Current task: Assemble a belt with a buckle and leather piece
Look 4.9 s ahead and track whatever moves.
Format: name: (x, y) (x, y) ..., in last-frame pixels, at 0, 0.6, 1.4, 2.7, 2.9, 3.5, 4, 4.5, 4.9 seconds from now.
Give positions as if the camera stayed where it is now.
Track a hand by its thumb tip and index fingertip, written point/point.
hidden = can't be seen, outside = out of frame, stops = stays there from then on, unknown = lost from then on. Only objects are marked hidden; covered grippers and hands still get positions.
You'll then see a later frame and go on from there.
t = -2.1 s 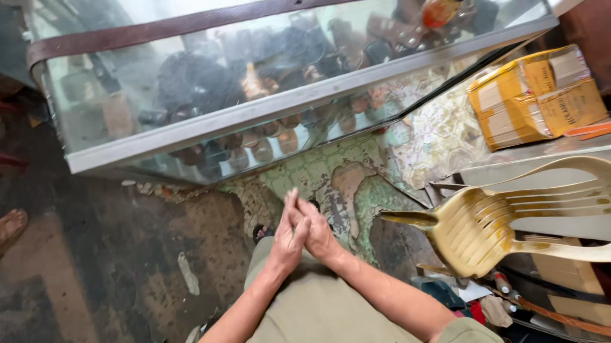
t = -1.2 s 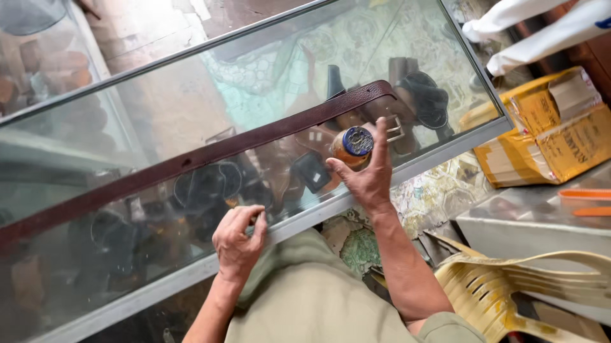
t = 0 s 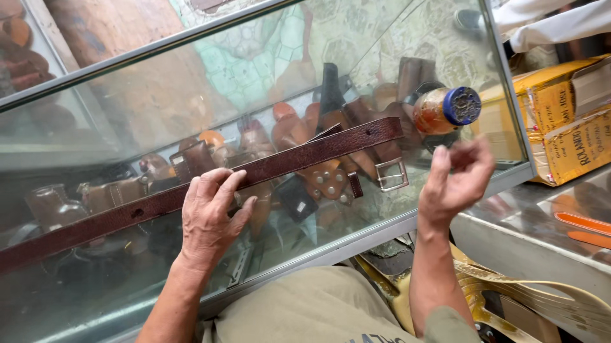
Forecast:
long dark brown leather belt strap: (177, 198) (182, 209) (168, 232) (171, 241) (171, 239) (173, 238) (171, 239) (170, 240) (176, 236)
left hand: (255, 192)/(245, 169) (317, 179)/(317, 152) (292, 230)/(298, 228) (313, 226)/(310, 222) (312, 226)/(307, 223) (314, 230)/(316, 217) (315, 225)/(315, 216) (321, 224)/(324, 208) (333, 225)/(332, 216)
right hand: (433, 147)/(464, 137) (348, 187)/(361, 175) (331, 233)/(331, 200) (332, 214)/(330, 220) (334, 213)/(328, 217) (329, 228)/(329, 232) (333, 221)/(330, 214) (342, 215)/(334, 217) (349, 219)/(344, 221)

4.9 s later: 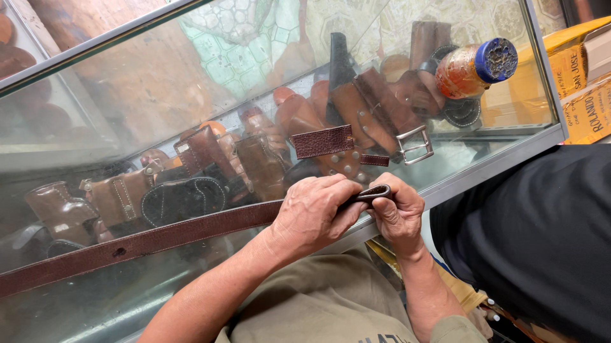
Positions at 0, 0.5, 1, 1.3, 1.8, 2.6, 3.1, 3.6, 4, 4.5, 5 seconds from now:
long dark brown leather belt strap: (191, 230) (197, 230) (201, 241) (201, 242) (191, 247) (181, 249) (173, 251) (178, 249) (180, 248) (177, 246) (171, 243)
short dark brown leather piece: (323, 142) (323, 142) (323, 142) (323, 142) (323, 142) (323, 142) (342, 141) (369, 191) (368, 207) (357, 214) (347, 201)
left hand: (362, 205)/(360, 195) (363, 206)/(359, 202) (373, 210)/(368, 203) (366, 210)/(362, 205) (354, 203)/(349, 199) (339, 204)/(337, 200) (335, 204)/(334, 201) (339, 208)/(338, 204) (339, 208)/(341, 201) (340, 207)/(341, 197) (327, 209)/(338, 190)
right hand: (379, 197)/(373, 200) (385, 194)/(371, 192) (389, 191)/(377, 199) (377, 193)/(371, 199) (365, 186)/(359, 190) (350, 150)/(358, 117) (360, 159)/(365, 130) (393, 192)/(401, 177) (395, 205)/(404, 194) (369, 213)/(378, 206) (354, 201)/(369, 194)

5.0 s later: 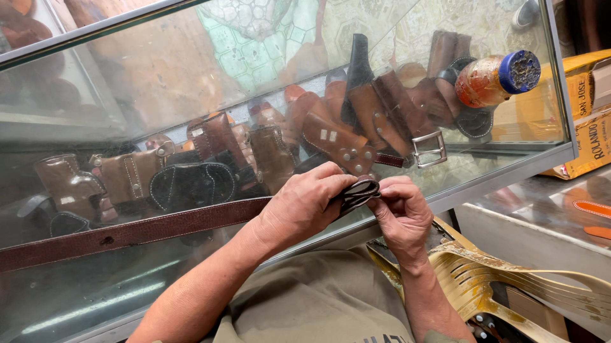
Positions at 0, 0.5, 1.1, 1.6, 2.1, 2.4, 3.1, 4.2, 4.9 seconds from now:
long dark brown leather belt strap: (186, 221) (185, 222) (190, 224) (192, 224) (195, 222) (194, 221) (177, 208) (186, 202) (199, 194)
short dark brown leather piece: (360, 197) (355, 198) (349, 203) (349, 201) (352, 200) (340, 218) (345, 222) (337, 160) (339, 158)
left hand: (342, 203)/(354, 185) (342, 205)/(355, 185) (338, 198)/(352, 182) (346, 196)/(366, 177) (358, 194)/(368, 182) (353, 196)/(364, 181) (318, 175)/(325, 172) (335, 169)/(345, 164) (339, 167)/(347, 161)
right hand: (369, 197)/(384, 192) (369, 195)/(381, 186) (375, 194)/(383, 186) (374, 188)/(380, 184) (384, 184)/(376, 182) (370, 193)/(368, 187) (359, 215)/(350, 209) (364, 164)/(367, 155) (365, 162)/(370, 150)

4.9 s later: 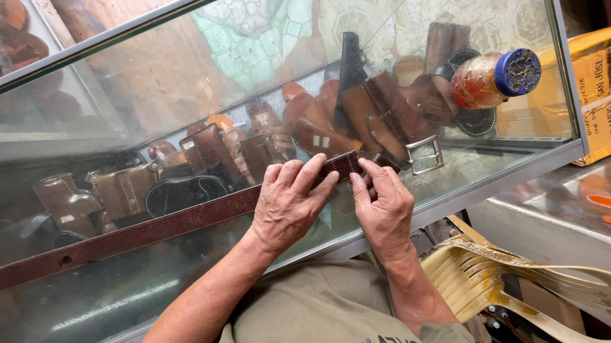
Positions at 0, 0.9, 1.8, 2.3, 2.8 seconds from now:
long dark brown leather belt strap: (181, 221) (174, 225) (174, 225) (175, 231) (171, 239)
left hand: (327, 183)/(334, 176) (317, 191)/(330, 180) (307, 190)/(329, 184) (323, 200)/(332, 193) (327, 185)/(337, 180)
right hand: (356, 174)/(360, 161) (349, 184)/(343, 175) (352, 212)/(336, 182) (346, 211)/(333, 184) (348, 212)/(340, 186)

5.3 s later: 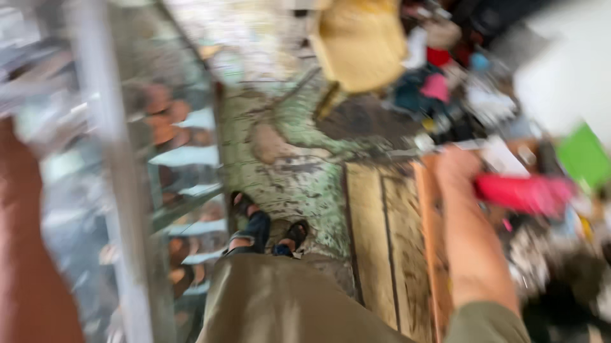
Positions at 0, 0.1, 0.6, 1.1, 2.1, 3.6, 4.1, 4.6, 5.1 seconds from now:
blue ballpoint pen: hidden (414, 156) (255, 88) outside outside outside outside outside (25, 72)
left hand: (30, 121)/(29, 113) (27, 122)/(28, 127) (21, 137)/(29, 129) (25, 162)/(25, 128) (19, 145)/(29, 138) (6, 140)/(21, 144) (11, 142)/(28, 134) (19, 148)/(31, 128) (10, 158)/(16, 127)
right hand: (454, 161)/(450, 165) (457, 155)/(457, 156) (281, 91)/(286, 89) (7, 95)/(7, 80) outside outside/(0, 141) outside outside (13, 89)/(22, 84)

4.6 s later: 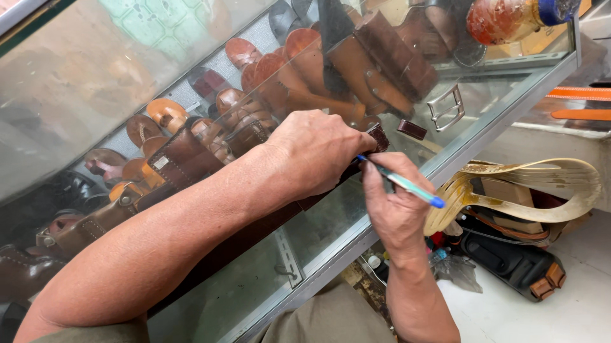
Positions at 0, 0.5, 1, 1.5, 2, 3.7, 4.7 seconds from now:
short dark brown leather piece: (372, 141) (372, 141) (372, 141) (372, 141) (372, 141) (372, 141) (389, 207)
blue ballpoint pen: (401, 181) (452, 174) (431, 152) (436, 157) (448, 164) (400, 148) (414, 127)
left hand: (340, 157)/(362, 151) (340, 174)/(362, 148) (339, 175)/(365, 143) (340, 173)/(365, 143) (339, 173)/(363, 143) outside/(516, 330) (374, 222)/(370, 202)
right hand: (370, 163)/(364, 162) (417, 152)/(421, 151) (402, 132)/(405, 130) (403, 135)/(406, 135) (416, 143)/(413, 140) (373, 167)/(397, 130) (427, 180)/(438, 160)

